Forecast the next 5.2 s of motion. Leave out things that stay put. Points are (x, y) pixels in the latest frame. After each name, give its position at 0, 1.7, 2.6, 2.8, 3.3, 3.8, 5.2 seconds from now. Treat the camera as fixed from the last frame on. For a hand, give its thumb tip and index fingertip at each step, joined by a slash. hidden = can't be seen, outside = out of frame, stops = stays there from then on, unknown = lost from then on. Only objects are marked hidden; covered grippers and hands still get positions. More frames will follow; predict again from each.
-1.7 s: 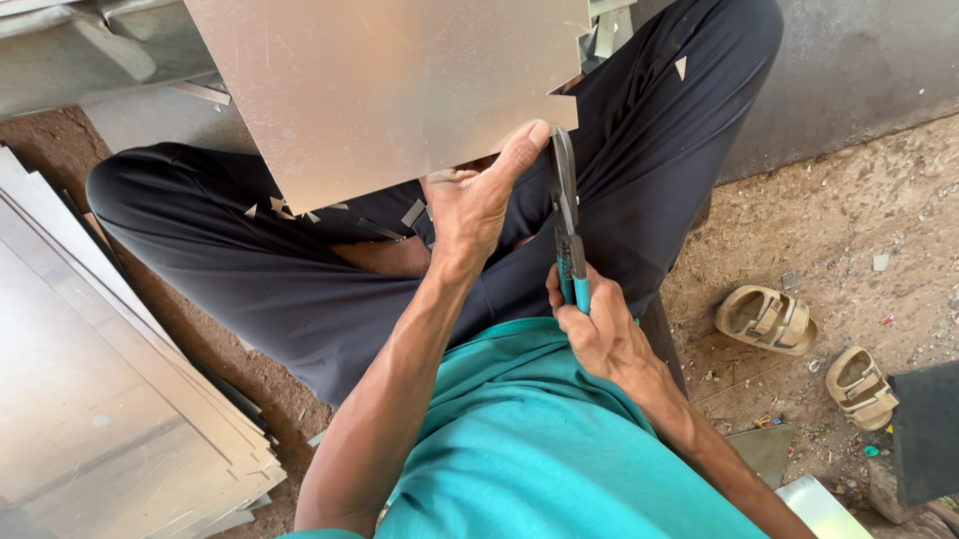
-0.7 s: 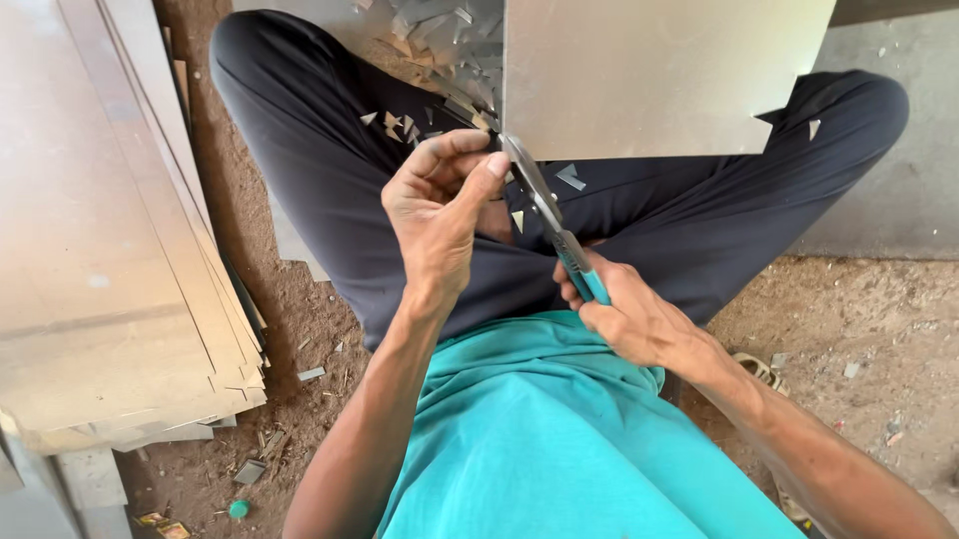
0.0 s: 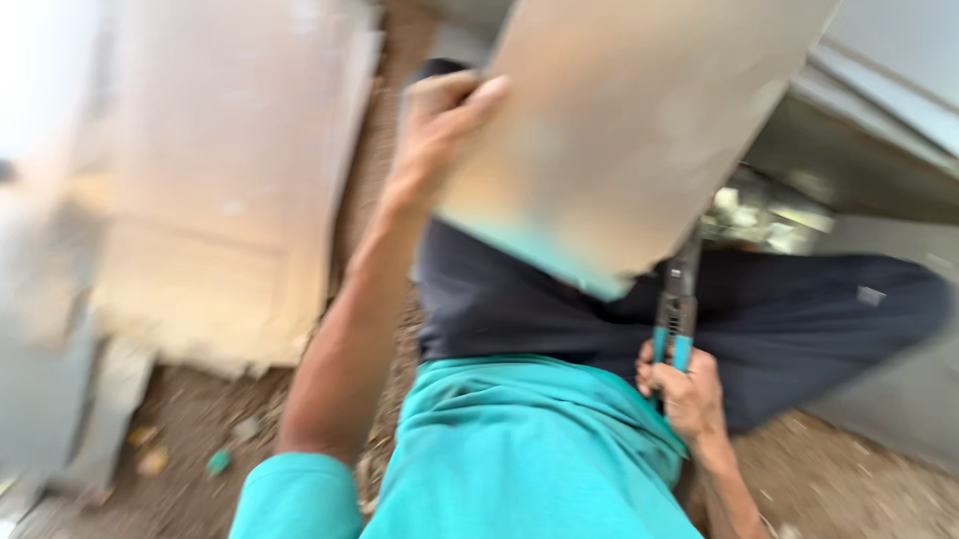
tin snips with teal handles: (679, 296) (655, 294) (611, 260) (613, 268) (688, 294) (685, 289) (692, 301)
thin rectangular metal sheet: (622, 120) (264, 191) stops
thin rectangular metal sheet: hidden outside (693, 102) (670, 118) (618, 124) (614, 131) (654, 145)
left hand: (495, 94)/(482, 118) outside (578, 133)/(570, 154) (566, 113)/(558, 165) (705, 203)/(705, 202) (706, 206)/(706, 203) (745, 228)/(734, 220)
right hand: (649, 370)/(639, 363) (637, 354)/(628, 350) (611, 325)/(604, 321) (623, 332)/(615, 324) (653, 363)/(643, 313) (650, 343)/(639, 336) (650, 356)/(638, 342)

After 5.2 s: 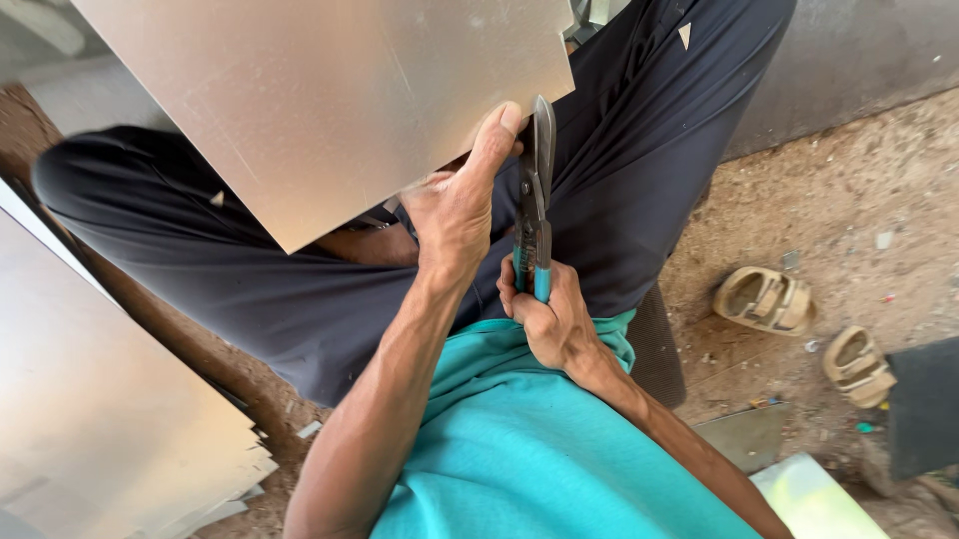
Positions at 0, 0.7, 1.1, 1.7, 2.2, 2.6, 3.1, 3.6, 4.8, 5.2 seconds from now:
tin snips with teal handles: (535, 207) (436, 242) (413, 227) (553, 246) (547, 219) (451, 261) (478, 252) (536, 225) (459, 166) (580, 202)
thin rectangular metal sheet: (330, 90) (202, 157) (190, 159) (259, 124) (324, 118) (394, 89) (404, 70) outside outside (238, 2)
left hand: (512, 117)/(504, 103) (272, 267)/(214, 212) (262, 271)/(201, 209) (361, 220)/(351, 205) (205, 231)/(203, 202) (312, 230)/(302, 205) (281, 184)/(280, 188) (411, 75)/(433, 36) (177, 208)/(182, 208) (112, 115)/(194, 138)
right hand: (521, 300)/(505, 288) (494, 317)/(464, 277) (485, 283)/(467, 264) (592, 329)/(566, 306) (566, 310)/(541, 286) (507, 348)/(478, 312) (535, 315)/(536, 314) (563, 311)/(563, 312) (529, 207)/(548, 205) (607, 270)/(600, 271)

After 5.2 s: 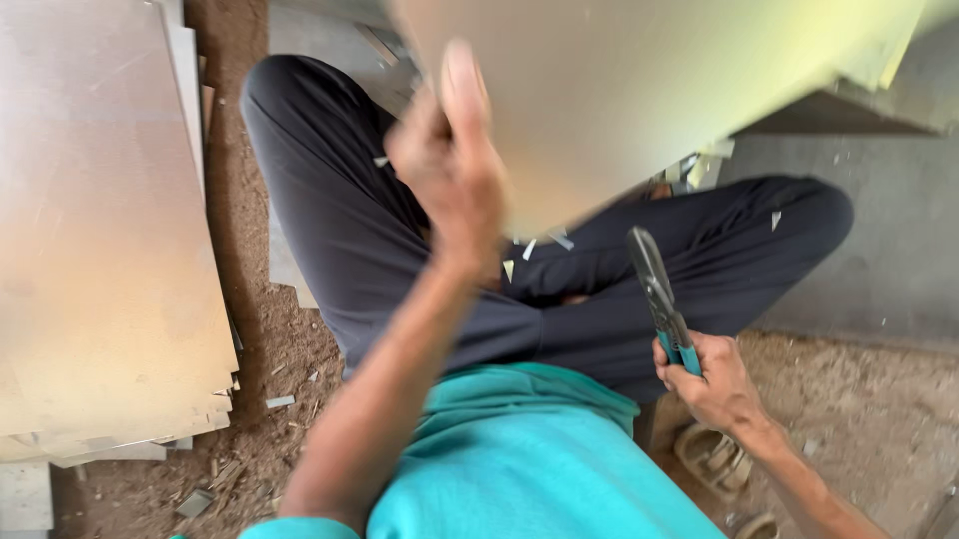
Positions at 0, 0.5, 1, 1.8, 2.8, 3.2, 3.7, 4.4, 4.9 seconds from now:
tin snips with teal handles: (664, 305) (608, 299) (583, 278) (637, 273) (582, 279) (578, 287) (572, 281) (561, 268) (643, 296)
thin rectangular metal sheet: (629, 82) (659, 156) (648, 149) (530, 87) (607, 128) (575, 125) (586, 126) (591, 121) (575, 121)
left hand: (492, 91)/(498, 130) (550, 188)/(553, 179) (547, 173)/(535, 187) (669, 180)/(664, 185) (524, 206)/(512, 187) (505, 219)/(504, 212) (508, 222)/(507, 218) (501, 241)/(493, 230) (534, 142)/(529, 122)
right hand: (667, 364)/(659, 364) (618, 376)/(595, 349) (576, 351)/(565, 344) (606, 348)/(591, 320) (600, 366)/(566, 322) (606, 375)/(568, 325) (592, 359)/(561, 324) (582, 338)/(570, 329) (615, 370)/(601, 359)

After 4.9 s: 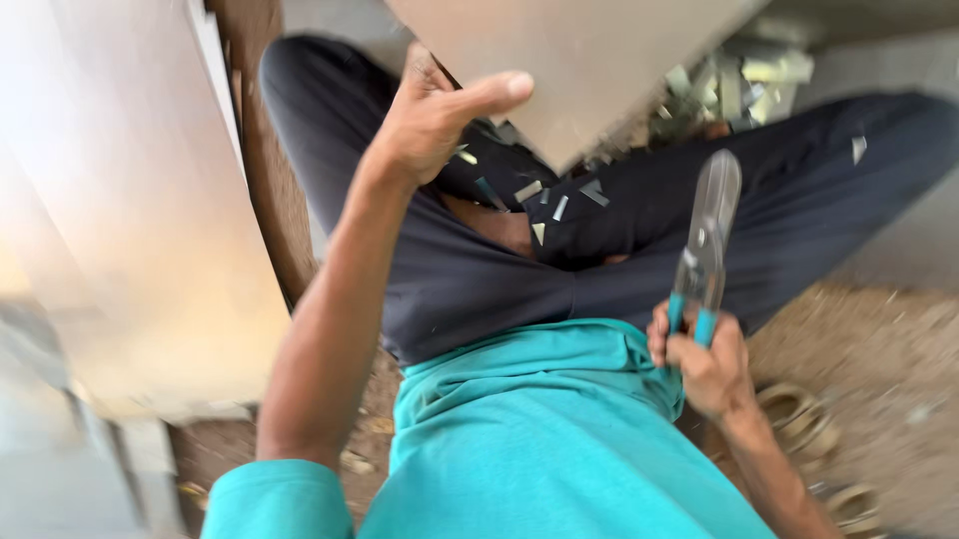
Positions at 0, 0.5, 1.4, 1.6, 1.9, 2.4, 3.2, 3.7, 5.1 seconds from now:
tin snips with teal handles: (704, 255) (693, 224) (668, 244) (663, 235) (667, 230) (686, 274) (732, 258) (684, 236) (571, 249)
thin rectangular metal sheet: (577, 60) outside (511, 31) (512, 30) (512, 36) (599, 80) (596, 68) (589, 68) (20, 234)
left hand: (528, 95)/(525, 71) (736, 141)/(725, 136) (697, 150)/(679, 144) (698, 146)/(682, 145) (697, 148)/(682, 145) (613, 166)/(598, 150) (579, 154)/(575, 171) (593, 180)/(561, 148) (106, 265)/(122, 260)
right hand: (670, 342)/(654, 329) (641, 309)/(623, 261) (634, 340)/(614, 288) (633, 330)/(618, 274) (642, 319)/(625, 302) (700, 369)/(677, 331) (766, 340)/(737, 300) (733, 317)/(698, 278) (591, 331)/(574, 325)

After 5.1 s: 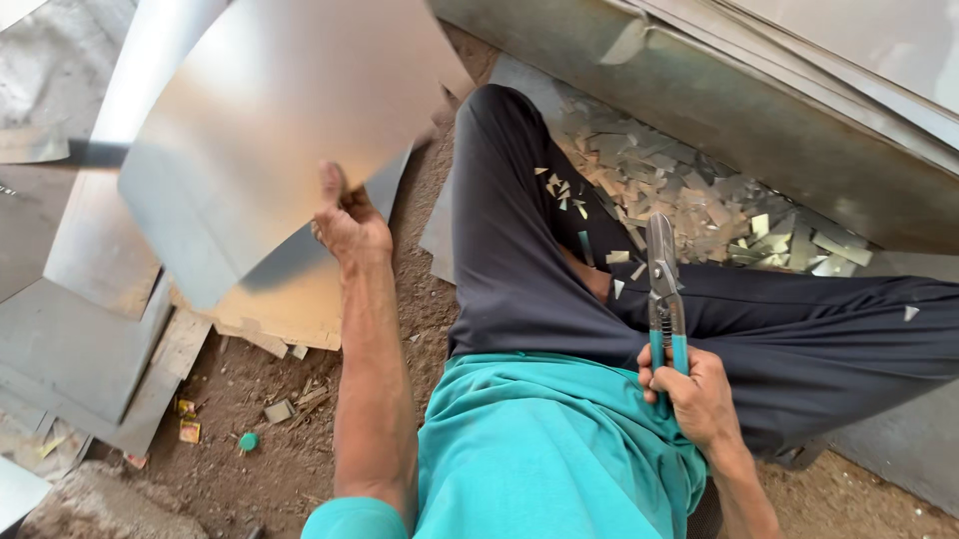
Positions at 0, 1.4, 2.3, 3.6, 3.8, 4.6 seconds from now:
tin snips with teal handles: (665, 299) (797, 409) (803, 319) (679, 268) (680, 274) (733, 325)
thin rectangular metal sheet: (285, 127) (374, 167) stops
thin rectangular metal sheet: (869, 37) (869, 37) outside (803, 107) (801, 119) (662, 155)
left hand: (328, 167)/(335, 170) (790, 362)/(749, 400) outside (650, 156)/(658, 152) (654, 139)/(642, 157) (759, 230)/(764, 233)
right hand: (659, 376)/(644, 368) (822, 402)/(794, 377) (735, 385)/(708, 365) (662, 340)/(650, 323) (667, 341)/(655, 340) (684, 386)/(684, 332)

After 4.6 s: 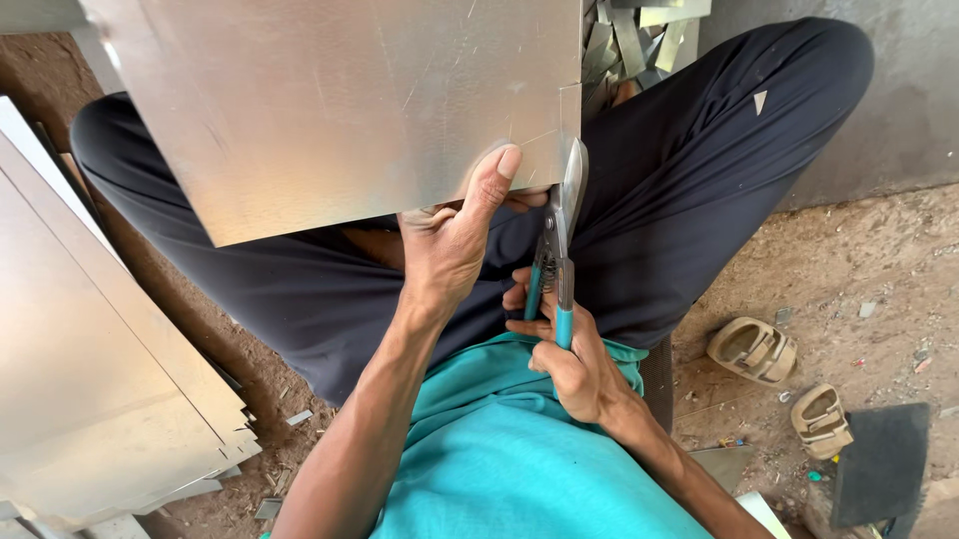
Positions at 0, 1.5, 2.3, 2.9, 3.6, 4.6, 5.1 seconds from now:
tin snips with teal handles: (556, 247) (582, 217) (519, 189) (508, 227) (626, 228) (574, 230) (576, 242)
thin rectangular metal sheet: (345, 102) (320, 75) (326, 75) (362, 85) (325, 50) (419, 45) (437, 30)
left hand: (508, 162)/(520, 148) (374, 171)/(355, 136) (327, 215)/(279, 149) (393, 206)/(343, 146) (310, 106)/(322, 79) (544, 124)/(543, 110) (344, 143)/(338, 127)
right hand: (539, 359)/(516, 279) (607, 287)/(584, 265) (570, 277)/(567, 257) (526, 321)/(518, 308) (613, 320)/(592, 309) (563, 325)/(546, 292) (578, 340)/(558, 312)

